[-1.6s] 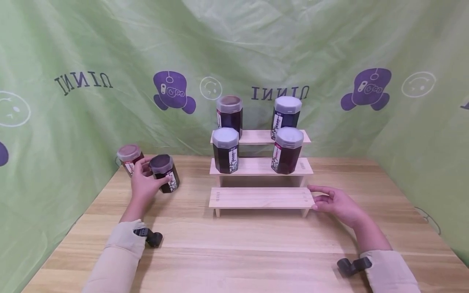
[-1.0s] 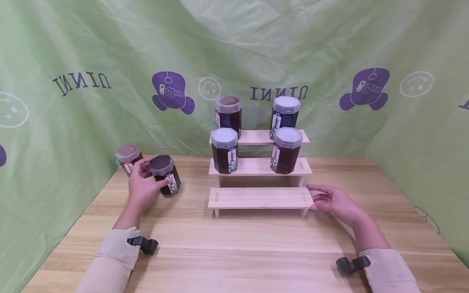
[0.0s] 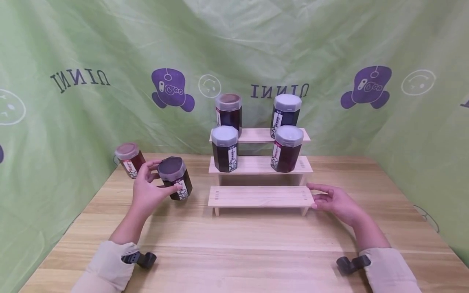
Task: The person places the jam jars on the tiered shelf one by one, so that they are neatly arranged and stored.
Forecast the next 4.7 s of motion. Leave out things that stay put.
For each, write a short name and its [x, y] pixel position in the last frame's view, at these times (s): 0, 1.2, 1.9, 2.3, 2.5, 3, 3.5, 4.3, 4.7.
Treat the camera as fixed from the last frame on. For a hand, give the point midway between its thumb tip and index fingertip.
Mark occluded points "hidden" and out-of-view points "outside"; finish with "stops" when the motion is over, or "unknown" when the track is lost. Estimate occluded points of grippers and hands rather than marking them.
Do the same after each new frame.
dark purple jam jar: [175, 178] [194, 184] [215, 188] [227, 190] [233, 190] [252, 190] [274, 191] [287, 185] [291, 184]
left hand: [169, 174] [189, 181] [212, 184] [224, 185] [230, 185] [250, 186] [275, 186] [288, 179] [291, 177]

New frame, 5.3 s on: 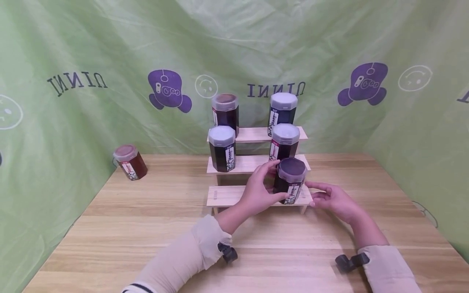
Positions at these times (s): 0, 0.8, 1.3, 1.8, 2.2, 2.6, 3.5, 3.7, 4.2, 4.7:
left hand: [285, 178] [266, 192] [243, 193] [221, 187] [205, 180] [191, 174] [146, 162] [136, 161] [127, 165] [122, 170]

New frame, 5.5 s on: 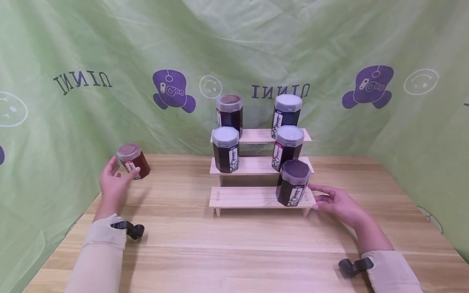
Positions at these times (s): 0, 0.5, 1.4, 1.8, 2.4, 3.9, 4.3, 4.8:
red jam jar: [133, 161] [133, 161] [134, 161] [135, 162] [136, 167] [145, 174] [149, 176] [151, 178]
left hand: [123, 161] [124, 156] [126, 152] [128, 154] [130, 158] [139, 162] [143, 164] [146, 167]

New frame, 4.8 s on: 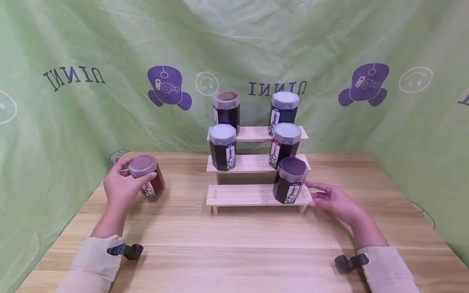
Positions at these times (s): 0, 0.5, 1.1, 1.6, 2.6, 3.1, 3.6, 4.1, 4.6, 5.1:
red jam jar: [147, 177] [152, 178] [162, 180] [174, 182] [204, 182] [216, 185] [222, 183] stops
left hand: [141, 166] [146, 168] [157, 170] [170, 171] [200, 172] [214, 178] [221, 176] [222, 175] [221, 175] [209, 179]

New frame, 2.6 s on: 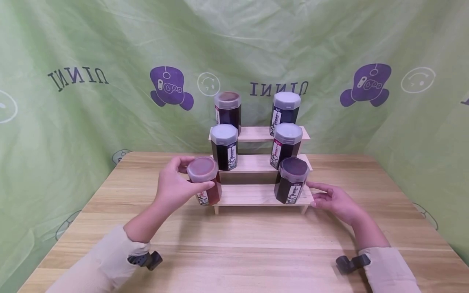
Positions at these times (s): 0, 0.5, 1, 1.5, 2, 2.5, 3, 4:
red jam jar: [205, 181] [217, 184] [223, 182] stops
left hand: [202, 172] [216, 177] [223, 175] [224, 175] [222, 175] [210, 179] [192, 187] unknown

